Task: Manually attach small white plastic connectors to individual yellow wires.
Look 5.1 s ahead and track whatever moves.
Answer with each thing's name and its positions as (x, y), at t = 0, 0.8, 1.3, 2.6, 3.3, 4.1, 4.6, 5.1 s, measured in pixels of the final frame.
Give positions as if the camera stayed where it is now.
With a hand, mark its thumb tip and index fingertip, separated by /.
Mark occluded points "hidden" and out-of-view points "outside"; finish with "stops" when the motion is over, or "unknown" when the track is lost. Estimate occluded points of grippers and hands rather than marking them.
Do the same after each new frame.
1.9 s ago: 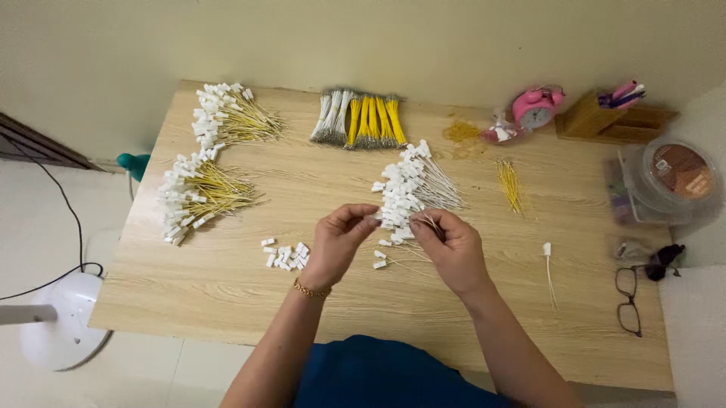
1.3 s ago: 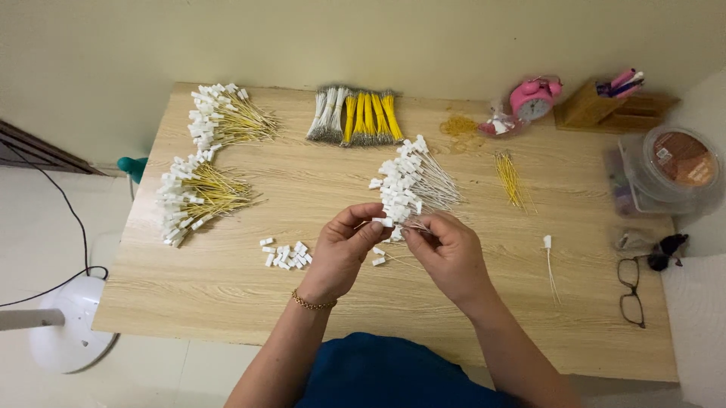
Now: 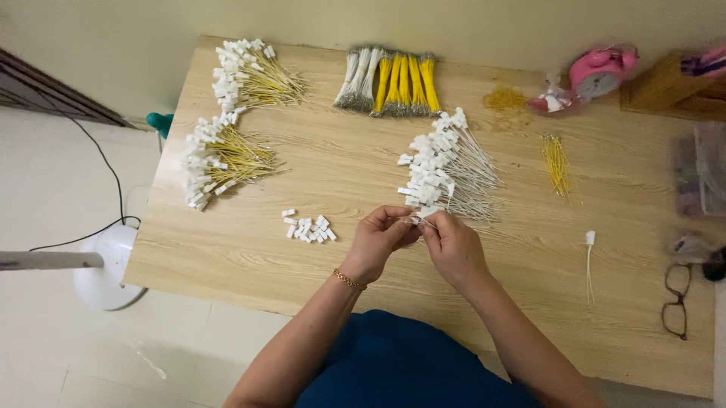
small bunch of white wires: (429, 224) (443, 225) (441, 235) (452, 243) (450, 242) (453, 244) (455, 241) (447, 241)
left hand: (407, 220)/(407, 212) (293, 229)/(289, 225) (330, 221)/(333, 208) (420, 237)/(419, 222) (400, 226)/(408, 217) (402, 227)/(411, 217) (408, 230)/(417, 221) (414, 235)/(420, 226)
right hand: (427, 228)/(427, 230) (435, 228)/(432, 219) (427, 241)/(428, 232) (438, 249)/(435, 241) (442, 249)/(441, 243) (445, 247)/(444, 244) (444, 246)/(441, 241) (439, 246)/(438, 244)

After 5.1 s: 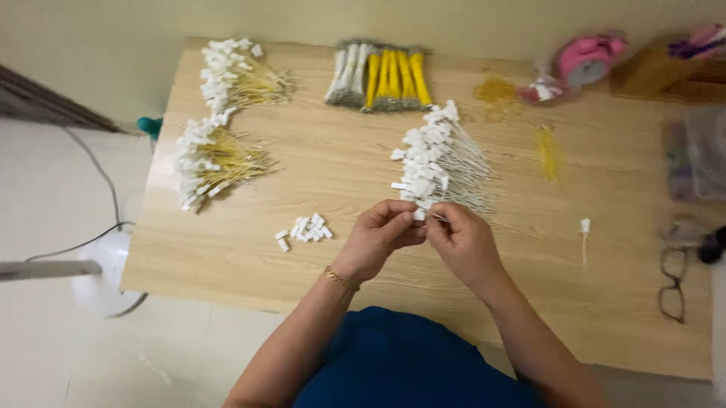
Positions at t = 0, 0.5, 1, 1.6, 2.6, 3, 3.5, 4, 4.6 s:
small white plastic connector: hidden hidden hidden (394, 205) (410, 211) (409, 212) (411, 215) (412, 217) hidden
left hand: (406, 215)/(411, 206) (327, 228)/(326, 213) (346, 223)/(342, 215) (380, 199)/(386, 190) (398, 209)/(400, 199) (399, 208)/(401, 200) (399, 210)/(402, 204) (403, 215)/(402, 211) (323, 219)/(321, 213)
right hand: (429, 223)/(429, 221) (431, 219)/(428, 217) (420, 223)/(421, 217) (415, 228)/(417, 223) (431, 223)/(428, 220) (431, 223)/(431, 220) (425, 226)/(425, 224) (423, 225)/(423, 225) (430, 221)/(421, 213)

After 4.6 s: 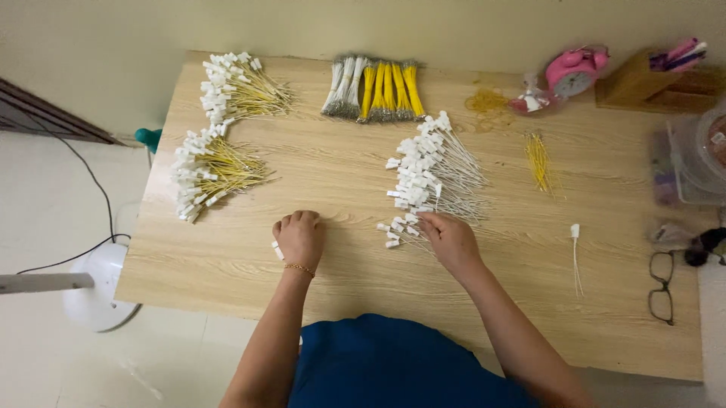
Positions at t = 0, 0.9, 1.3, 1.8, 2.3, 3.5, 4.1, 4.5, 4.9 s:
bundle of yellow wires: (412, 91) (412, 91) (412, 91) (412, 91) (412, 91) (412, 91) (413, 89) (424, 75) (413, 177)
small white plastic connector: hidden (402, 213) (405, 216) (411, 221) (405, 228) hidden hidden hidden hidden
left hand: (319, 224)/(317, 217) (390, 210)/(392, 204) (395, 213)/(396, 207) (403, 219)/(402, 216) (329, 238)/(298, 217) (330, 190)/(311, 176) (329, 186)/(316, 171) (329, 192)/(315, 178) (417, 193)/(411, 151)
right hand: (427, 225)/(418, 217) (422, 225)/(421, 225) (425, 226)/(421, 221) (421, 228)/(420, 230) (422, 234)/(419, 229) (441, 147)/(440, 136) (415, 104)/(425, 111) (428, 80)/(423, 83) (416, 192)/(420, 180)

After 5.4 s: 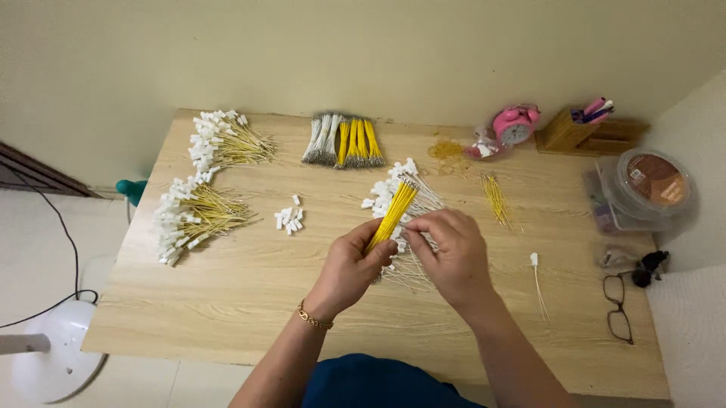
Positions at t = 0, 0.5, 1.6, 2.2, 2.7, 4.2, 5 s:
bundle of yellow wires: (388, 222) (383, 240) (384, 248) (391, 244) (386, 242) stops
yellow rubber band: (388, 222) (383, 239) stops
left hand: (393, 247)/(387, 221) (391, 262)/(386, 237) (368, 245)/(391, 232) (391, 259)/(394, 234) (382, 249)/(391, 234) (378, 260)/(388, 241) (374, 249)/(386, 238)
right hand: (406, 234)/(407, 231) (393, 240)/(398, 241) (393, 247)/(394, 246) (395, 237)/(399, 236) (399, 238)/(396, 238) (398, 257)/(397, 254) (395, 239)/(399, 237)

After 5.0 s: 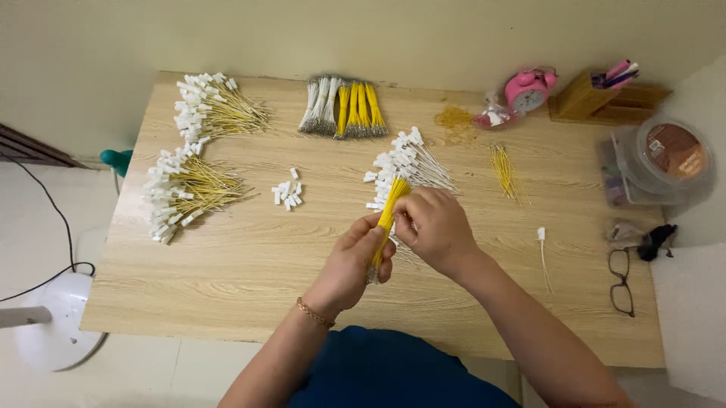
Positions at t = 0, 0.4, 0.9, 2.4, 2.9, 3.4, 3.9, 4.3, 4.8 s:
bundle of yellow wires: (386, 223) (383, 219) (386, 222) (387, 222) (377, 238) (362, 221) (358, 212) (361, 211) (381, 245)
yellow rubber band: (389, 220) (386, 214) (389, 225) (390, 231) (380, 223) (368, 214) stops
left hand: (376, 227)/(388, 214) (370, 219)/(388, 212) (382, 231)/(389, 210) (385, 232)/(385, 203) (364, 246)/(377, 222) (350, 225)/(361, 202) (348, 216)/(359, 193) (351, 217)/(356, 194) (369, 250)/(382, 224)
right hand: (397, 215)/(402, 214) (399, 228)/(396, 222) (395, 223)/(399, 222) (399, 245)/(406, 243) (434, 183)/(421, 175) (382, 225)/(379, 209) (379, 220)/(377, 219) (392, 235)/(396, 242) (410, 174)/(409, 174)

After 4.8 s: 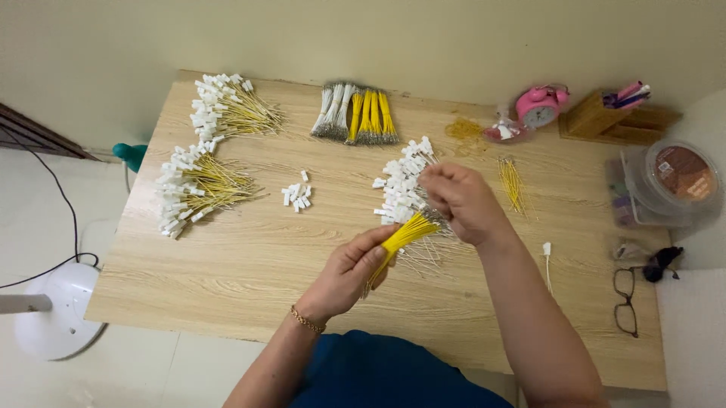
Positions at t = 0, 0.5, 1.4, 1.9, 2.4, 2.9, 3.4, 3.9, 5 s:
bundle of yellow wires: (391, 245) (377, 223) (391, 256) (377, 230) (385, 235) (376, 231) (356, 220) (401, 278) (397, 266)
yellow rubber band: (381, 218) (383, 222) (393, 255) (380, 230) (410, 218) (388, 226) (397, 238) (409, 241) hidden
left hand: (380, 249)/(394, 224) (365, 224)/(377, 197) (377, 259)/(396, 240) (364, 233)/(379, 209) (377, 238)/(388, 215) (366, 234)/(375, 211) (347, 220)/(353, 201) (391, 281)/(409, 265) (396, 264)/(390, 237)
right hand: (424, 176)/(423, 176) (390, 224)/(389, 223) (424, 196)/(423, 196) (392, 234)/(388, 231) (427, 205)/(425, 206) (395, 228)/(393, 221) (411, 244)/(410, 252) (408, 222)/(402, 218) (427, 229)/(418, 209)

